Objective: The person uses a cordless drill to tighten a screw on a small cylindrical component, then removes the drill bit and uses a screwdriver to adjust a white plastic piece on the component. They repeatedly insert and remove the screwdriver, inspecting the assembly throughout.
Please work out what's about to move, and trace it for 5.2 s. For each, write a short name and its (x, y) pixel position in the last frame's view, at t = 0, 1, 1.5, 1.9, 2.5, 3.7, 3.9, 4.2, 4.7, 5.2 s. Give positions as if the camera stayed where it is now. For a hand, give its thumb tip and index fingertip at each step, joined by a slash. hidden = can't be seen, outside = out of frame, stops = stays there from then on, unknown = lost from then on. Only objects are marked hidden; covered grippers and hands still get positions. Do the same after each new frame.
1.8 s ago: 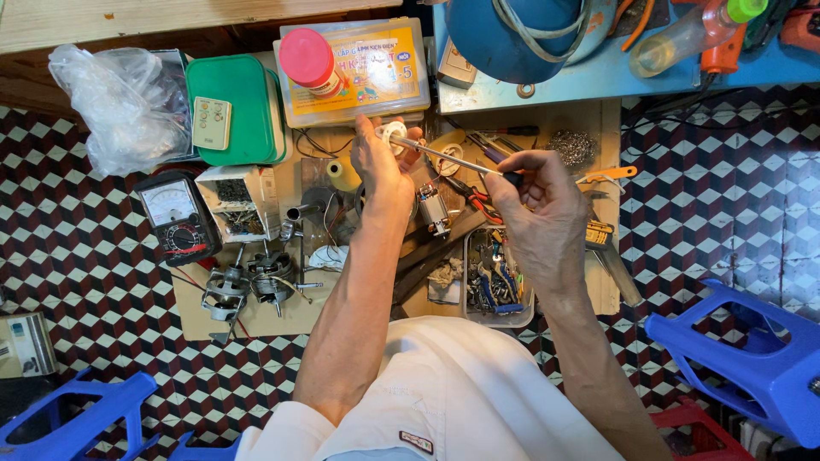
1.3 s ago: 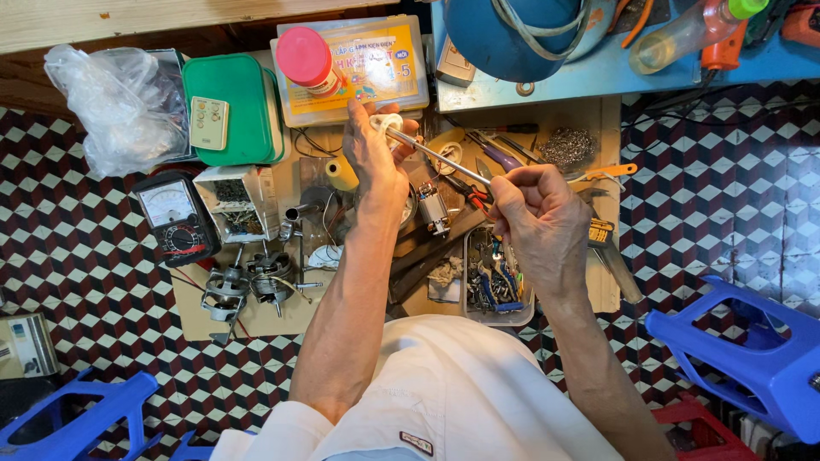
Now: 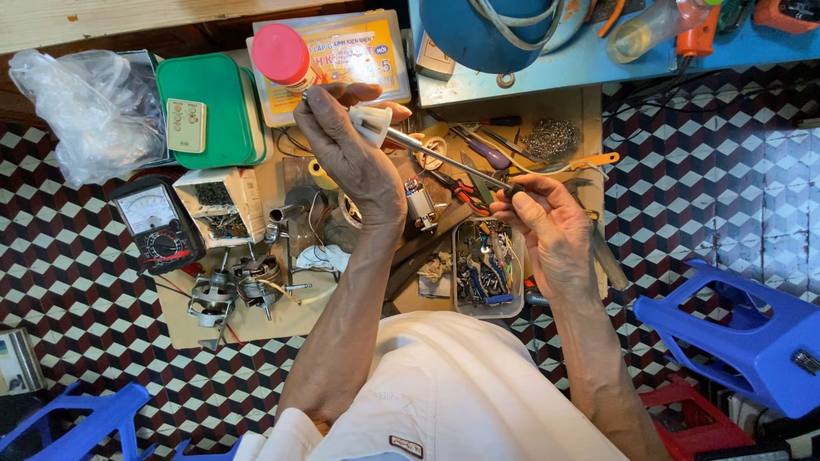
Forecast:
white plastic cone-shaped piece: (370, 123) (404, 146) (412, 152) (415, 156) (460, 163) (443, 163) (446, 166) (440, 162) (442, 178) (444, 172)
metal rod with dark tip: (451, 161) (431, 164) (432, 168) (431, 171) (456, 158) (454, 179) (454, 179) (451, 178) (454, 182) (446, 173)
left hand: (318, 101)/(341, 94) (364, 123)/(389, 124) (372, 131)/(396, 135) (375, 135)/(399, 139) (438, 123)/(456, 119) (403, 116)/(435, 138) (398, 114)/(428, 142) (394, 112)/(421, 143) (424, 154)/(432, 157) (409, 147)/(435, 130)
right hand: (523, 196)/(517, 182) (483, 183)/(480, 175) (456, 195)/(467, 175) (456, 197)/(463, 180) (483, 213)/(480, 193) (471, 211)/(484, 210) (465, 202)/(477, 212) (484, 191)/(464, 215) (467, 203)/(473, 173) (500, 200)/(489, 195)

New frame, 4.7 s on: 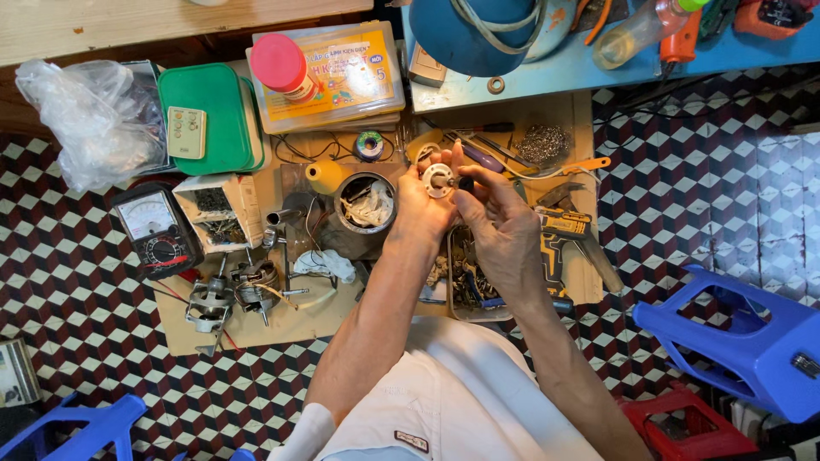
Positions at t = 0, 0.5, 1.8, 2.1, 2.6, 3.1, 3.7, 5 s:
white plastic cone-shaped piece: (438, 181) (439, 171) (419, 164) (418, 154) (421, 141) (425, 150) (438, 170) (466, 172)
metal rod with dark tip: (448, 182) (440, 172) (427, 168) (433, 160) (411, 133) (411, 131) (396, 124) (421, 114)
left hand: (421, 158)/(428, 160) (404, 147)/(429, 131) (394, 145)/(416, 143) (387, 129)/(416, 132) (386, 102)/(409, 111) (385, 95)/(409, 104) (352, 76)/(378, 80) (380, 69)/(405, 66)
right hand: (460, 198)/(465, 170) (493, 198)/(483, 194) (443, 189)/(447, 169) (443, 175)/(451, 159) (401, 141)/(428, 137) (403, 152)/(436, 147) (420, 181)/(445, 164) (482, 171)/(470, 169)

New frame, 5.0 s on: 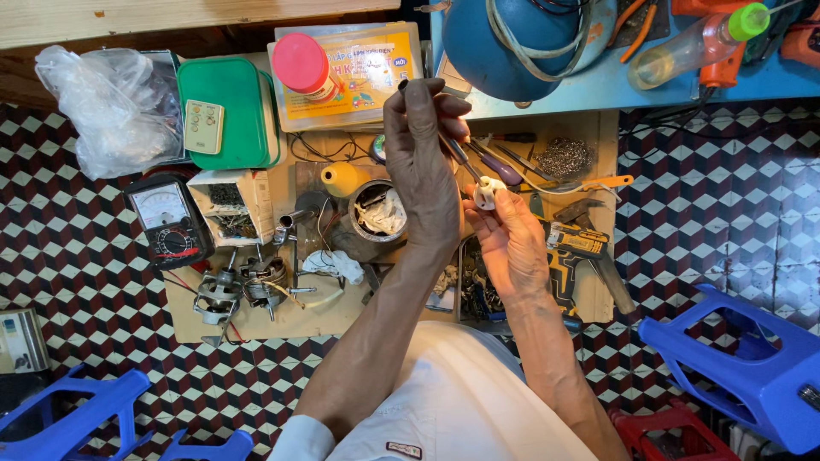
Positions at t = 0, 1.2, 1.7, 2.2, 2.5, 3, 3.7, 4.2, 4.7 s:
white plastic cone-shaped piece: (488, 193) (487, 186) (491, 187) (492, 192) (487, 191) (476, 200) (466, 205) hidden hidden
metal rod with dark tip: (451, 143) (431, 160) (438, 162) (454, 166) (430, 173) (428, 186) (440, 178) (447, 203) (465, 223)
left hand: (412, 97)/(437, 91) (440, 160)/(449, 154) (451, 164)/(459, 158) (462, 178)/(475, 163) (446, 184)/(453, 169) (449, 196)/(450, 178) (442, 193)/(451, 166) (442, 230)/(453, 234) (454, 247)/(459, 235)
right hand: (506, 195)/(492, 190) (479, 195)/(491, 166) (483, 195)/(494, 169) (494, 197)/(493, 176) (480, 203)/(496, 177) (466, 213)/(492, 186) (456, 232)/(488, 194) (489, 195)/(471, 186) (493, 205)/(488, 203)

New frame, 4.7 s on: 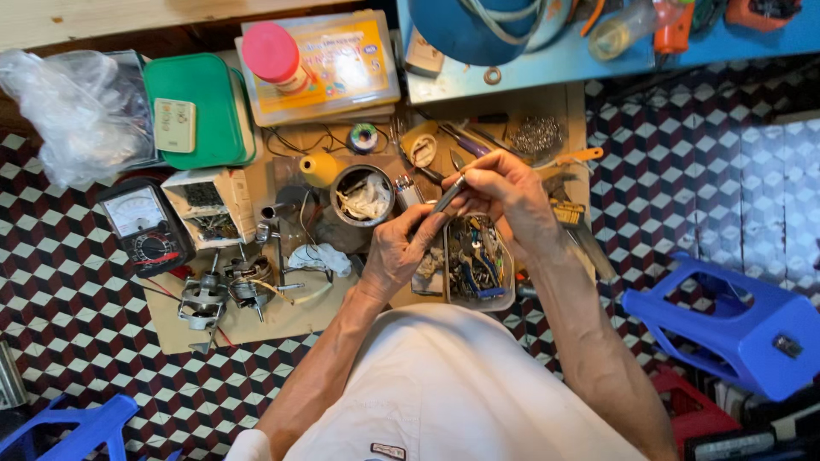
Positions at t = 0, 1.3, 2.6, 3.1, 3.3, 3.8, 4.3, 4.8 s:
white plastic cone-shaped piece: hidden (469, 218) (519, 203) (527, 218) (521, 226) (483, 197) (487, 183) (519, 207)
metal rod with dark tip: (448, 196) (444, 199) (497, 188) (506, 197) (489, 201) (473, 192) (478, 180) (489, 168)
left hand: (440, 222)/(444, 211) (436, 190)/(445, 179) (527, 208)/(516, 179) (525, 208)/(515, 179) (474, 177)/(475, 169) (429, 150)/(456, 139) (439, 132)/(460, 134) (470, 150)/(485, 142)
right hand: (474, 175)/(469, 174) (505, 255)/(504, 249) (527, 196)/(515, 201) (528, 225)/(515, 214) (542, 254)/(526, 253) (540, 239)/(514, 254) (525, 238)/(523, 247) (533, 207)/(512, 201)

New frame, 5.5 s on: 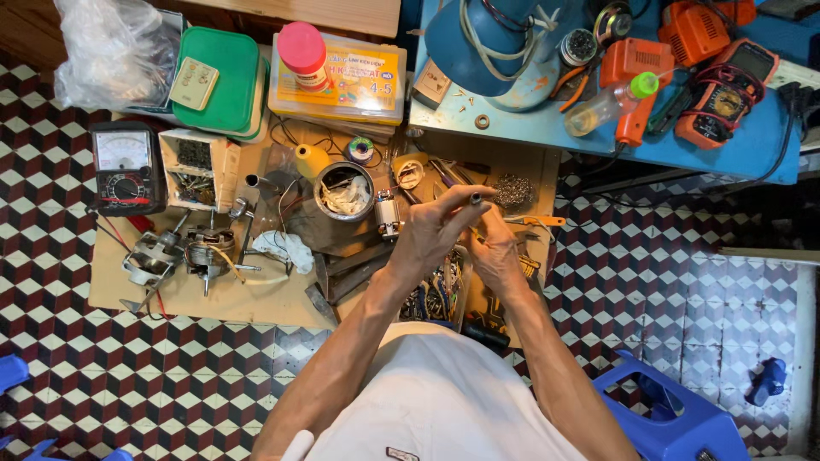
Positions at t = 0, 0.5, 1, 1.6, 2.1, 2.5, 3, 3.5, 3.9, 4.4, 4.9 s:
white plastic cone-shaped piece: hidden hidden (456, 201) (461, 206) (459, 207) (479, 208) (445, 261) (424, 262) (428, 251) (406, 242) (447, 244)
metal rod with dark tip: (477, 202) (468, 197) (449, 177) (449, 178) (453, 182) (467, 185) (407, 240) (385, 231) (405, 209) (388, 203) (435, 205)
left hand: (477, 205)/(483, 184) (476, 200)/(478, 179) (455, 161)/(442, 147) (448, 152)/(434, 147) (461, 165)/(441, 159) (466, 165)/(448, 156) (374, 216)/(373, 216) (344, 206)/(352, 196) (260, 191)/(263, 184) (271, 200)/(274, 194) (270, 191)/(267, 191)
right hand: (459, 224)/(468, 199) (460, 204)/(459, 189) (450, 209)/(448, 185) (451, 214)/(455, 195) (454, 216)/(455, 191) (468, 217)/(470, 197) (434, 267)/(435, 258) (418, 262)/(419, 266) (423, 254)/(421, 244) (398, 245)/(401, 237) (439, 243)/(443, 238)

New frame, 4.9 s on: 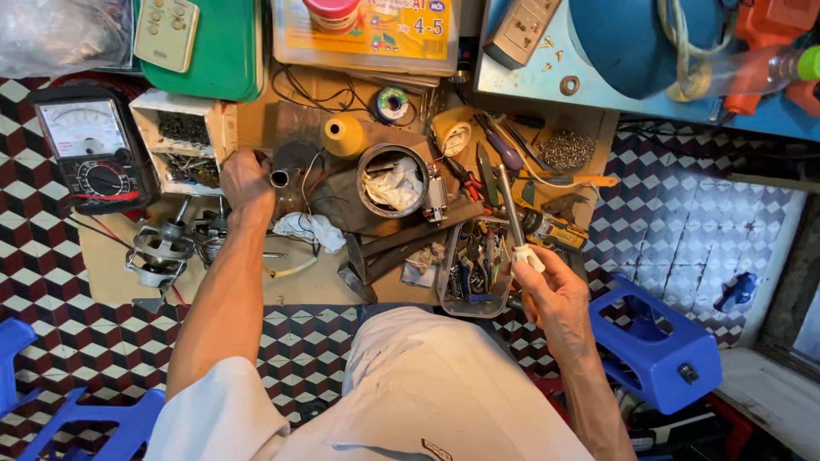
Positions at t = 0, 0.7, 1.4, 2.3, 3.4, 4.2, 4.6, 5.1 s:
white plastic cone-shaped piece: (527, 260) (556, 259) (604, 271) (589, 257) (603, 258) (528, 220) (518, 225) (468, 191)
metal rod with dark tip: (510, 209) (542, 211) (599, 221) (580, 207) (595, 207) (528, 211) (521, 221) (532, 237)
left hand: (267, 158)/(263, 158) (265, 228)/(255, 219) (527, 126)/(533, 113) (512, 85)/(506, 74) (536, 129)/(537, 118) (466, 124)/(500, 124) (459, 136)/(487, 145) (397, 134)/(421, 142)
right hand: (521, 264)/(516, 247) (556, 264)/(537, 266) (604, 278)/(581, 267) (591, 264)/(568, 257) (609, 265)/(577, 262) (574, 273)/(552, 285) (570, 279)/(555, 282) (597, 309)/(600, 270)

